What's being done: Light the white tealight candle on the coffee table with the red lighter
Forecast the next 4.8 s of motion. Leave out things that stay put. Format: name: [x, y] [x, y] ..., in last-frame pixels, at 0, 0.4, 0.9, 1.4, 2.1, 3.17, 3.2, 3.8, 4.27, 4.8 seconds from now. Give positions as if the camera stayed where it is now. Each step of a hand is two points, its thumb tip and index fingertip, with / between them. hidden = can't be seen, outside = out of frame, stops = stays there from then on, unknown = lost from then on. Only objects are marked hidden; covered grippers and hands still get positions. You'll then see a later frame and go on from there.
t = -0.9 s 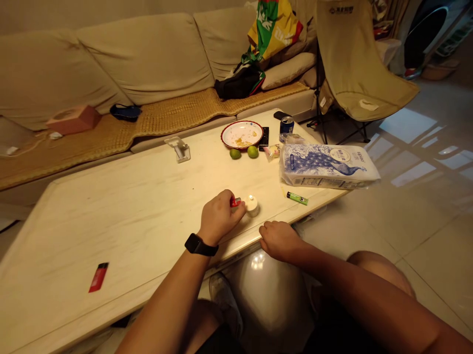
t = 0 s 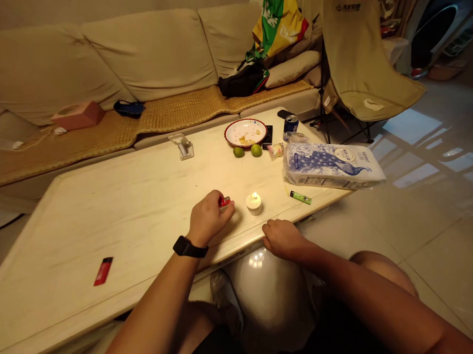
red lighter: [223, 202] [223, 202] [225, 202] [242, 199] [248, 198] [228, 201] [228, 200] [229, 201] [237, 200] [246, 198]
left hand: [231, 203]/[223, 203] [231, 203]/[223, 203] [232, 203]/[224, 203] [247, 201]/[240, 201] [250, 200]/[246, 200] [235, 201]/[228, 202] [235, 201]/[228, 202] [235, 201]/[228, 201] [243, 201]/[235, 201] [249, 200]/[244, 200]

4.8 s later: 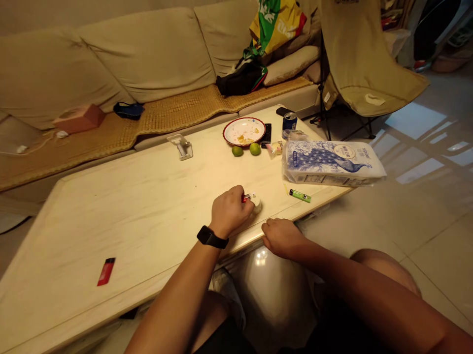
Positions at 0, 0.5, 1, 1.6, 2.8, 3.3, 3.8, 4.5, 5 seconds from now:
red lighter: [245, 198] [247, 197] [246, 197] [223, 202] [219, 202] [230, 200] [245, 199] [246, 198] [230, 200]
left hand: [248, 200]/[243, 199] [249, 199]/[245, 199] [250, 199]/[245, 200] [230, 202]/[223, 202] [226, 202]/[219, 203] [236, 201]/[229, 202] [249, 200]/[243, 201] [249, 200]/[245, 200] [236, 202]/[229, 202]

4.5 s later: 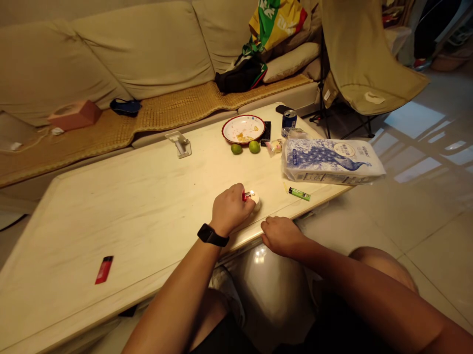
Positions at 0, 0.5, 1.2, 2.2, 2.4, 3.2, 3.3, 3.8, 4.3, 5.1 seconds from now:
red lighter: [245, 197] [229, 199] [217, 200] [219, 201] [220, 201] [222, 200] [225, 200] [243, 198] stops
left hand: [248, 198]/[244, 198] [235, 200]/[228, 200] [224, 202]/[216, 203] [226, 201]/[218, 202] [226, 201]/[219, 202] [228, 201]/[221, 202] [231, 201]/[224, 201] [246, 199]/[241, 199] stops

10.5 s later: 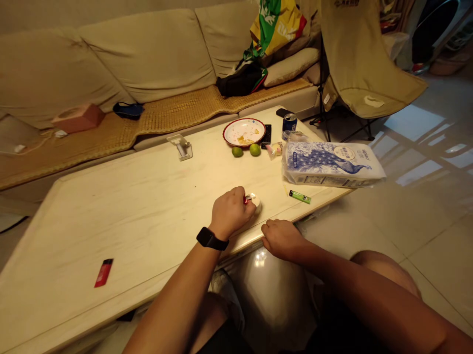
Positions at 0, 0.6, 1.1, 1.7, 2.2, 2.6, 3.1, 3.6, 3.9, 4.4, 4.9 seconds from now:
red lighter: [247, 200] [238, 199] [235, 199] [234, 199] [234, 200] [240, 200] [246, 199] [246, 201] [243, 199] [233, 200] [232, 200]
left hand: [249, 201]/[244, 200] [243, 200]/[236, 201] [242, 200]/[234, 201] [241, 201]/[233, 201] [241, 201]/[232, 201] [245, 201]/[238, 201] [248, 200]/[244, 200] [248, 203]/[243, 200] [247, 202]/[241, 201] [239, 201]/[232, 202] [239, 200]/[232, 201]

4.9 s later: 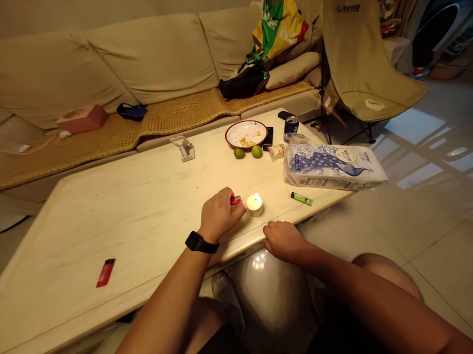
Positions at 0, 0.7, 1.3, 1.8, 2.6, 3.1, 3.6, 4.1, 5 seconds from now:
red lighter: [234, 201] [237, 201] [247, 200] [246, 202] [230, 201] [224, 201] [220, 203] [221, 203] [248, 200]
left hand: [241, 201]/[234, 202] [242, 202]/[235, 203] [249, 202]/[244, 202] [250, 203]/[244, 200] [236, 202]/[229, 202] [230, 203]/[223, 204] [227, 204]/[220, 205] [227, 204]/[220, 205] [250, 203]/[246, 201]

